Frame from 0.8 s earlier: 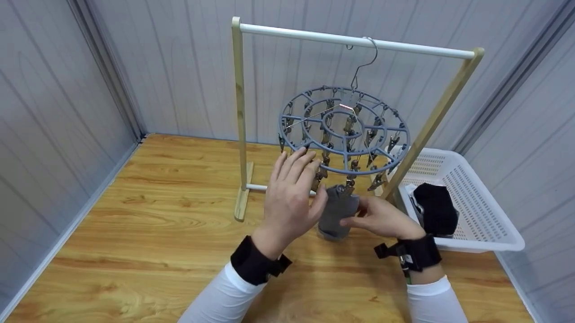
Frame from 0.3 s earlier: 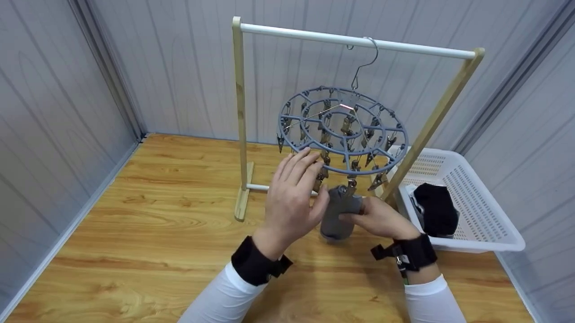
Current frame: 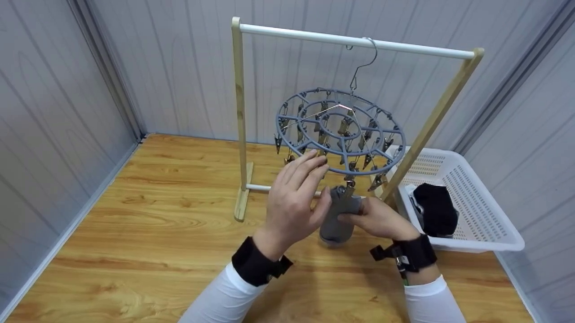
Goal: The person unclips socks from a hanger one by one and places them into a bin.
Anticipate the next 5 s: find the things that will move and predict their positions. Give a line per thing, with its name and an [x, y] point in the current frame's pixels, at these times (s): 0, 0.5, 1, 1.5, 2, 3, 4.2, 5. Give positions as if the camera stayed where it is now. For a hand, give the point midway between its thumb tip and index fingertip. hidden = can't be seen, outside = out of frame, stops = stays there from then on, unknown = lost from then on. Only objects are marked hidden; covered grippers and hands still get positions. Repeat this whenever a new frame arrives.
gray sock: [340, 216] [339, 219] [336, 221] [333, 222] [332, 224] [332, 226] [349, 224] [371, 219]
left hand: [326, 174] [334, 187] [335, 185] [337, 186] [338, 190] [337, 189] [336, 187] [321, 166]
right hand: [334, 215] [331, 213] [327, 216] [325, 215] [326, 220] [335, 229] [350, 229] [364, 217]

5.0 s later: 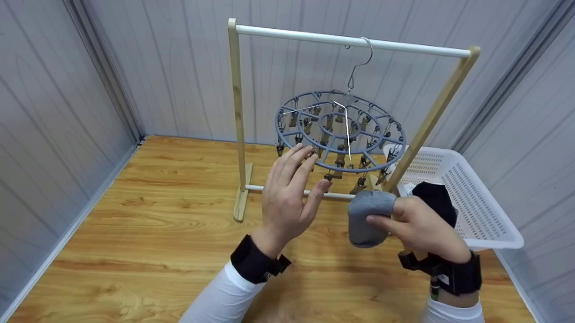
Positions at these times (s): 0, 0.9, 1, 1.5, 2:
gray sock: [369, 218] [430, 188] [436, 189] [437, 194] [428, 207]
right hand: [363, 217] [437, 191] [441, 189] [439, 187] [435, 185]

